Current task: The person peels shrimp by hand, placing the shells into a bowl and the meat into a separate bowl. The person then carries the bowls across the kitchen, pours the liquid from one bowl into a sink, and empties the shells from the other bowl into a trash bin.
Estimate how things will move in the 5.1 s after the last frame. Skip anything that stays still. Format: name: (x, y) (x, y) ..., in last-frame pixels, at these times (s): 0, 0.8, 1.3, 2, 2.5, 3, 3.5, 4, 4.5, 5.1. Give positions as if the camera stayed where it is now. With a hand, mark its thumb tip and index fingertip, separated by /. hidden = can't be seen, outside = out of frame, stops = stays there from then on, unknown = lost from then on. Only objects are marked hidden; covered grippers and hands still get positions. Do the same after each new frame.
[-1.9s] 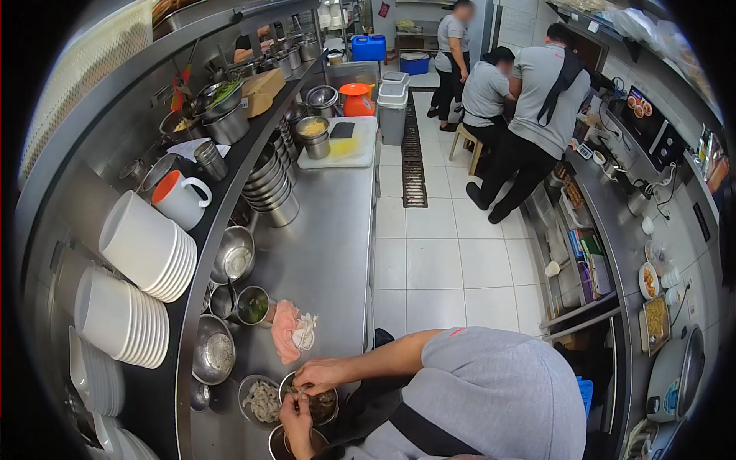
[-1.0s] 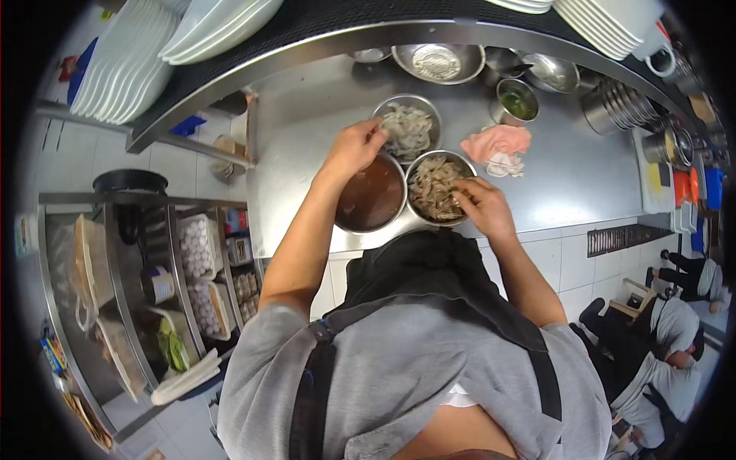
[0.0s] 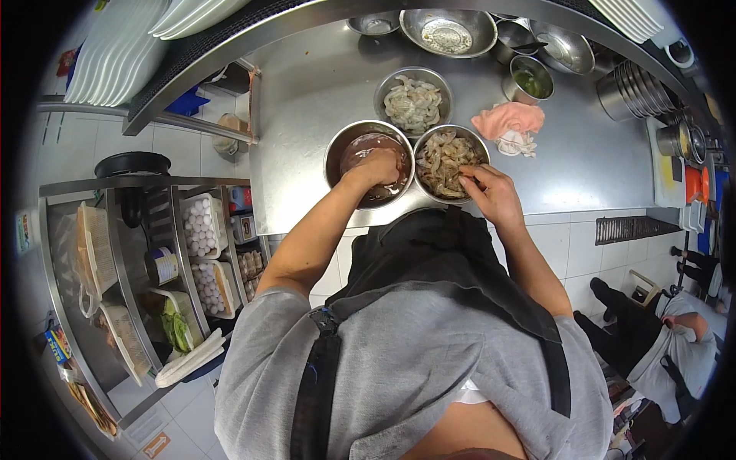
raw shrimp: hidden (387, 168) (413, 149) (453, 163) (457, 165) (454, 165) (457, 159) (462, 157) (462, 155) (463, 164)
left hand: (388, 172)/(395, 167) (383, 167)/(389, 158) (404, 148)/(412, 134) (449, 162)/(449, 155) (448, 160)/(450, 154) (447, 158)/(449, 152) (451, 158)/(453, 151) (449, 160)/(450, 154) (448, 150)/(446, 150) (460, 163)/(454, 157)
right hand: (465, 178)/(465, 167) (450, 176)/(448, 165) (446, 170)/(446, 157) (462, 166)/(461, 159) (469, 164)/(461, 153) (466, 167)/(461, 160) (464, 165)/(464, 152) (470, 161)/(468, 154) (472, 163)/(469, 160) (465, 169)/(467, 160)

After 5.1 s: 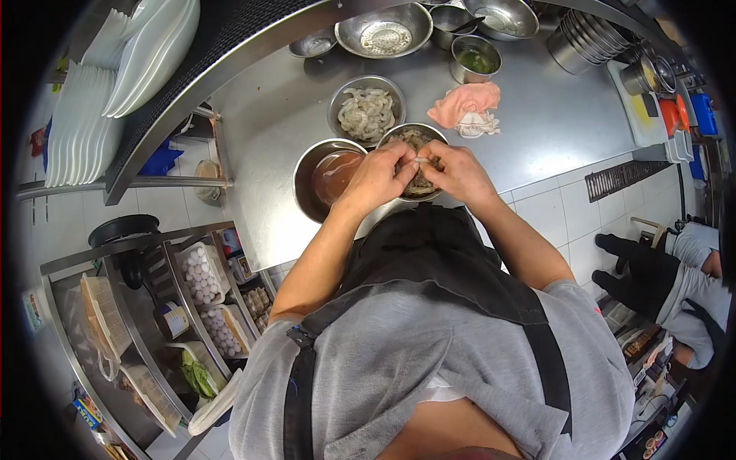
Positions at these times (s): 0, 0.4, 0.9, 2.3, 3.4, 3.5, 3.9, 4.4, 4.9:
raw shrimp: hidden hidden hidden (364, 163) (416, 161) (416, 161) (419, 156) stops
left hand: (415, 160)/(409, 155) (398, 156)/(399, 160) (330, 124)/(330, 120) (356, 166)/(356, 163) (409, 159)/(406, 155) (409, 158)/(406, 154) (408, 155)/(405, 150) (412, 151)/(410, 150) (411, 154)/(412, 153)
right hand: (423, 164)/(423, 155) (423, 163)/(422, 157) (432, 165)/(428, 155) (398, 173)/(393, 158) (423, 157)/(420, 145) (425, 159)/(420, 147) (431, 158)/(426, 147) (422, 161)/(420, 150) (424, 156)/(423, 150)

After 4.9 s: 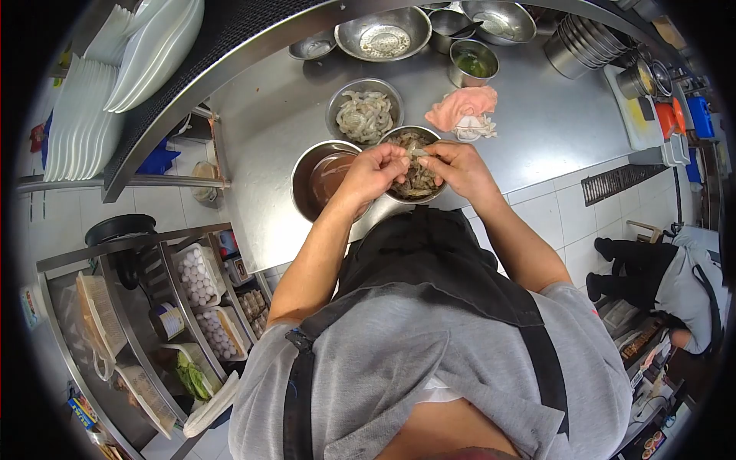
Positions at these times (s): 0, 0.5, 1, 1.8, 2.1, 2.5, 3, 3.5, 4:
raw shrimp: hidden hidden hidden hidden hidden hidden (339, 190) (401, 149) (413, 147)
left hand: (409, 156)/(410, 155) (395, 156)/(392, 150) (415, 160)/(405, 165) (334, 117)/(329, 115) (329, 190)/(331, 185) (333, 209)/(342, 205) (326, 194)/(327, 187) (384, 163)/(382, 156) (408, 151)/(404, 135)
right hand: (422, 158)/(421, 152) (434, 157)/(433, 152) (424, 163)/(422, 152) (434, 163)/(431, 151) (429, 165)/(426, 154) (426, 166)/(423, 157) (417, 170)/(414, 160) (405, 162)/(408, 166) (421, 157)/(423, 153)

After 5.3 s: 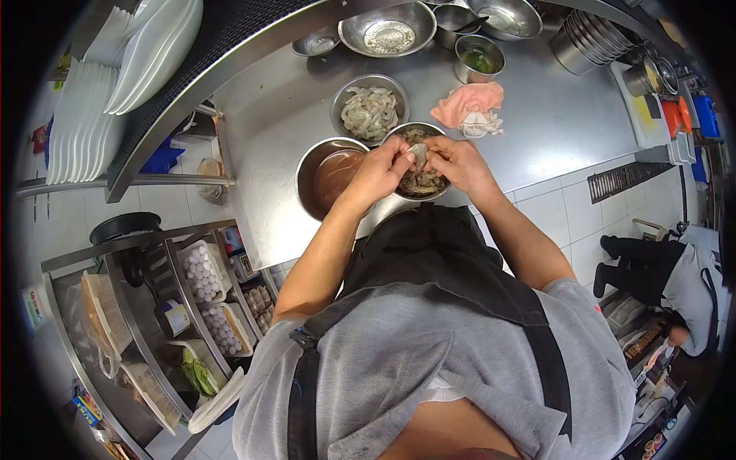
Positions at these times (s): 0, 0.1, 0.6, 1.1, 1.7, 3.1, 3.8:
left hand: (412, 153)/(406, 153) (411, 152)/(406, 152) (401, 153)/(397, 154) (402, 150)/(400, 152) (391, 143)/(387, 144) (397, 158)/(397, 163) (339, 119)/(333, 114)
right hand: (430, 152)/(422, 144) (431, 152)/(424, 144) (441, 149)/(438, 142) (424, 154)/(426, 146) (434, 150)/(436, 147) (422, 161)/(420, 152) (435, 156)/(431, 142)

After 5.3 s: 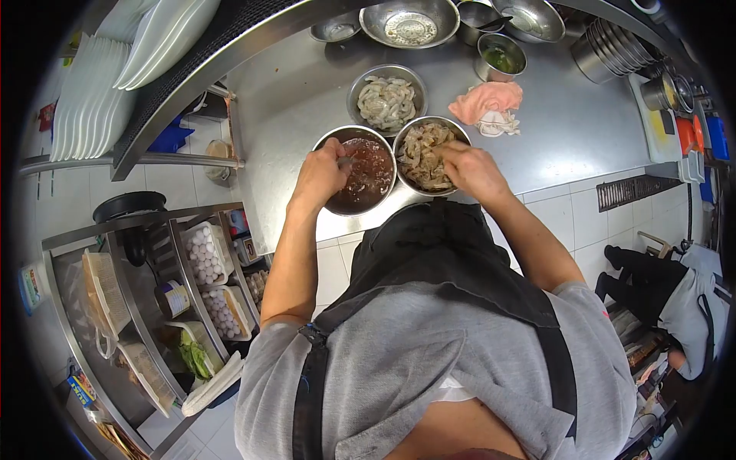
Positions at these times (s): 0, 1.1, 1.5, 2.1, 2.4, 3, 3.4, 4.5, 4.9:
raw shrimp: (345, 162) (427, 147) (428, 152) (432, 149) (433, 153) (434, 147) (438, 144) (441, 153) (424, 146)
left hand: (343, 162)/(340, 150) (418, 150)/(417, 143) (418, 151)/(418, 146) (421, 148)/(423, 145) (421, 150)/(423, 146) (424, 143)/(426, 142) (428, 147)/(425, 152) (437, 155)/(428, 156) (411, 142)/(409, 151)

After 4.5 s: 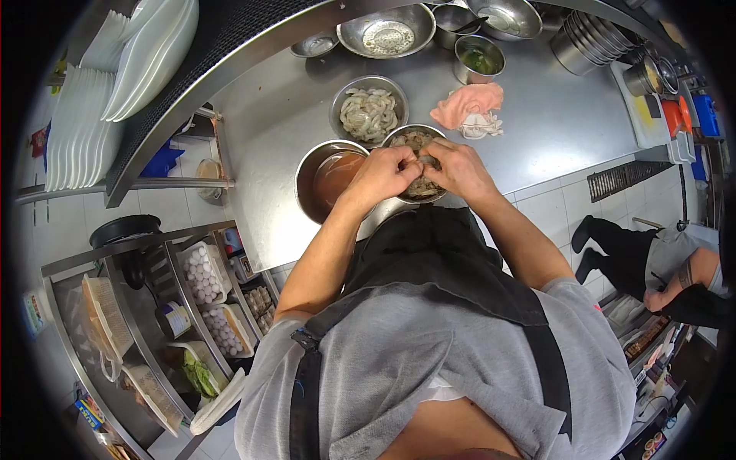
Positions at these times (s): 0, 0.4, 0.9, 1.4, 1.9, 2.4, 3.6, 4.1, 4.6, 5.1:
raw shrimp: (423, 161) (406, 156) hidden hidden hidden hidden hidden hidden hidden hidden
raw shrimp: hidden hidden hidden hidden hidden (362, 186) (417, 156) (417, 159) (416, 157) (408, 150)
left hand: (419, 163)/(411, 165) (393, 152)/(392, 161) (334, 147)/(332, 143) (349, 195)/(351, 180) (356, 203)/(365, 189) (355, 188)/(358, 180) (413, 160)/(410, 157) (411, 156)/(408, 160) (410, 155)/(408, 152) (395, 152)/(396, 152)
right hand: (426, 164)/(427, 151) (422, 166)/(419, 159) (432, 161)/(430, 147) (431, 164)/(427, 150) (429, 165)/(425, 152) (423, 167)/(421, 157) (424, 162)/(424, 145) (426, 156)/(420, 143) (430, 153)/(422, 145) (437, 154)/(433, 144)

